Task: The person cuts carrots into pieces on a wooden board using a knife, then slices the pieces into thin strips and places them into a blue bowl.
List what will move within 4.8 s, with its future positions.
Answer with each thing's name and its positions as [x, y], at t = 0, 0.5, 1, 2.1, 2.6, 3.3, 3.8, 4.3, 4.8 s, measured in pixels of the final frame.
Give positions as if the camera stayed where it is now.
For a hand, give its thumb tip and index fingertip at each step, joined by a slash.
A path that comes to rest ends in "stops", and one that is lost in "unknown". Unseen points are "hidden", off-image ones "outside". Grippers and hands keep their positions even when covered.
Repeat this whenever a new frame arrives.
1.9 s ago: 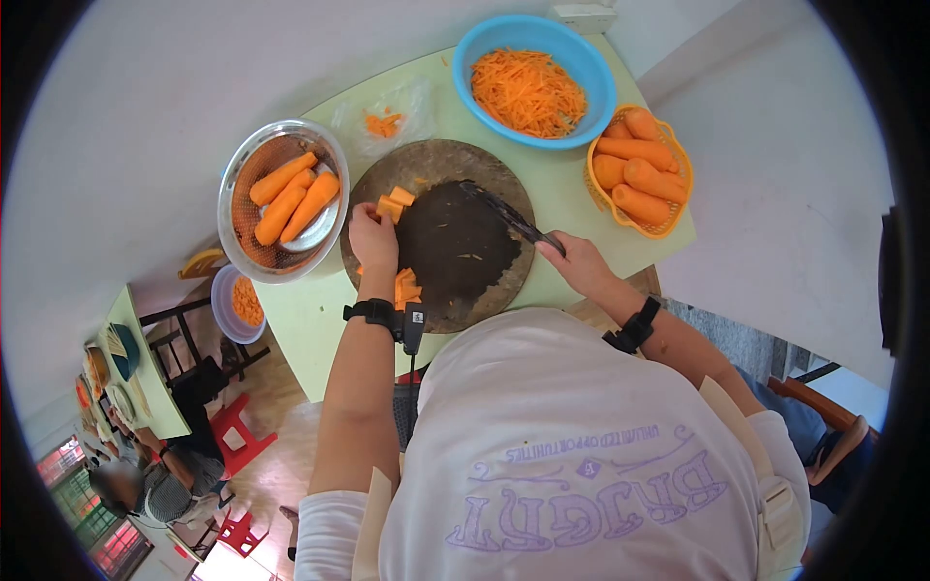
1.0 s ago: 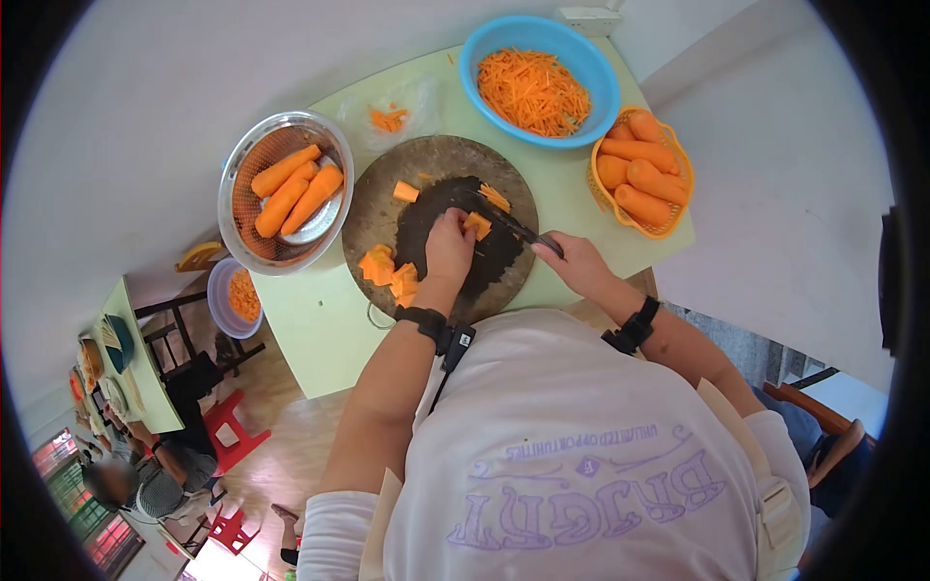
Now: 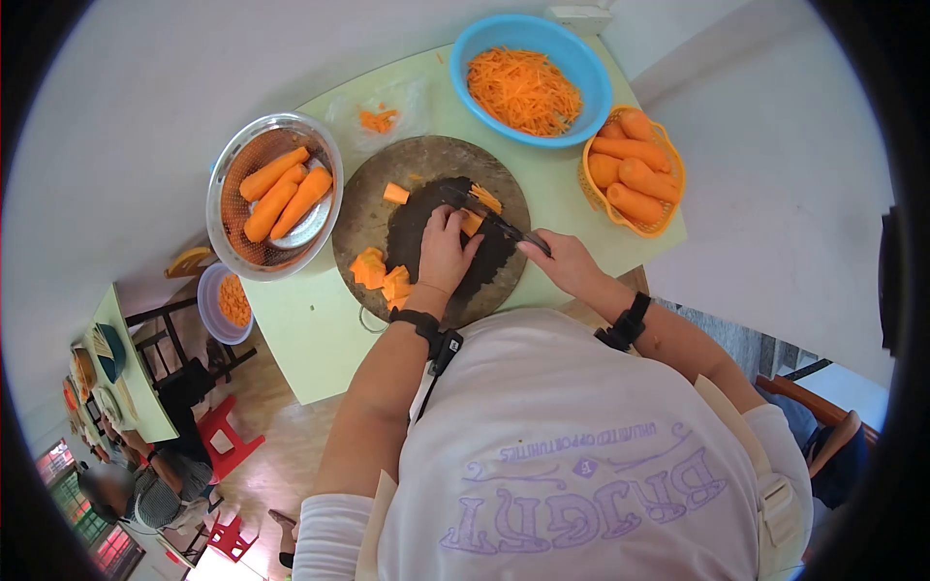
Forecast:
right hand: [524, 247]/[534, 247] [516, 251]/[526, 247] [511, 253]/[526, 249] [507, 248]/[520, 243] stops

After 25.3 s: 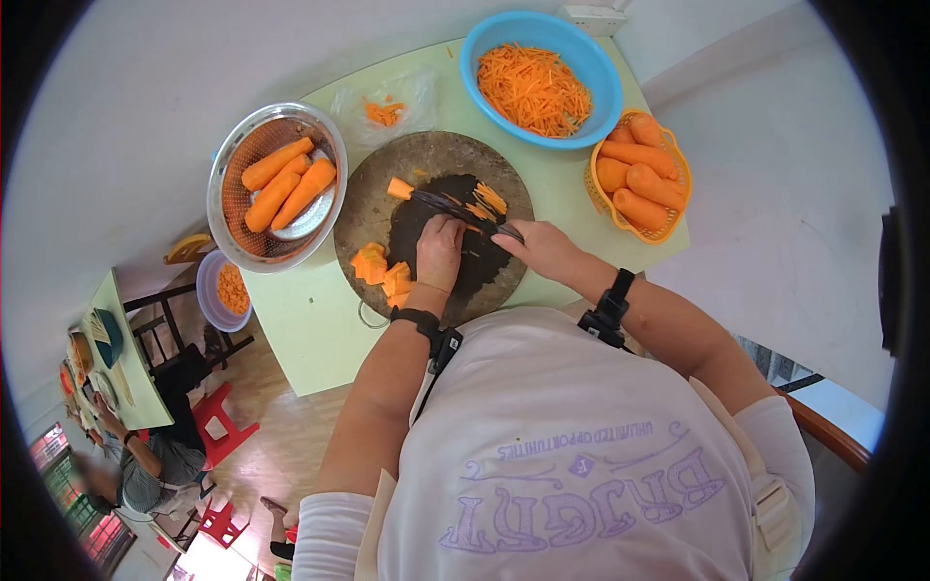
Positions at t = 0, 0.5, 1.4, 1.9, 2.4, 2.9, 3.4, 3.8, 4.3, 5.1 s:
dark cleaver knife: [471, 215] [475, 216] [473, 214] [474, 218] [472, 214] [475, 215] [471, 215] [474, 218] [473, 216] [499, 204]
right hand: [497, 242]/[506, 237] [500, 242]/[509, 238] [499, 241]/[507, 240] [502, 245]/[511, 242] [497, 240]/[507, 239] [502, 241]/[510, 241] [497, 239]/[506, 235] [501, 243]/[510, 242] [498, 239]/[507, 239] [520, 232]/[529, 237]

